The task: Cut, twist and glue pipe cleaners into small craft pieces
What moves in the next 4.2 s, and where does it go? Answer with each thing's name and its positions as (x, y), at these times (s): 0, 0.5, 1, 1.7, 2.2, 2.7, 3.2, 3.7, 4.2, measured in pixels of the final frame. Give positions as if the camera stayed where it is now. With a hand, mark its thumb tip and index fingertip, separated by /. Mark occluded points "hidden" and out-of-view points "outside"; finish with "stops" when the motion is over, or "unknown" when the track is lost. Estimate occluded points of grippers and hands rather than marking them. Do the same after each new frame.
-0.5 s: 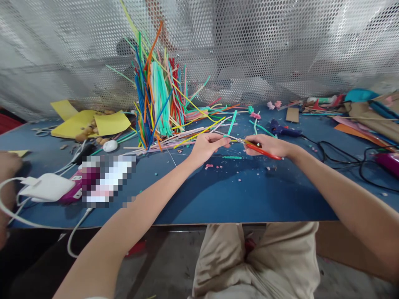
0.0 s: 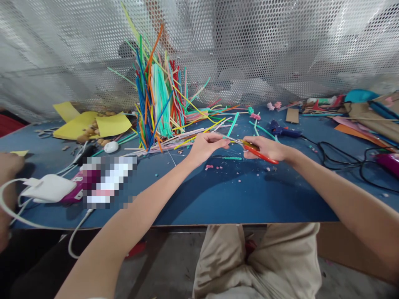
red and yellow scissors: (247, 146) (246, 144) (252, 133) (256, 133) stops
mint green pipe cleaner strip: (233, 125) (227, 125) (227, 130) (226, 136) (225, 133) (224, 131) (223, 129) (229, 167) (232, 163)
small mint green pipe cleaner coil: hidden hidden hidden hidden (247, 134) (250, 133) (245, 138) (237, 144) (239, 142)
left hand: (230, 142)/(229, 143) (229, 141)/(228, 143) (223, 132)/(225, 135) (237, 145)/(238, 149) (229, 137)/(229, 137) (228, 137)/(220, 142) (222, 124)/(222, 128) (225, 142)/(224, 143) (227, 167)/(225, 168)
right hand: (242, 160)/(250, 152) (240, 155)/(248, 151) (254, 135)/(256, 130) (234, 152)/(228, 143) (245, 140)/(242, 132) (248, 139)/(245, 130) (243, 145)/(240, 136) (235, 151)/(233, 142) (237, 149)/(236, 140)

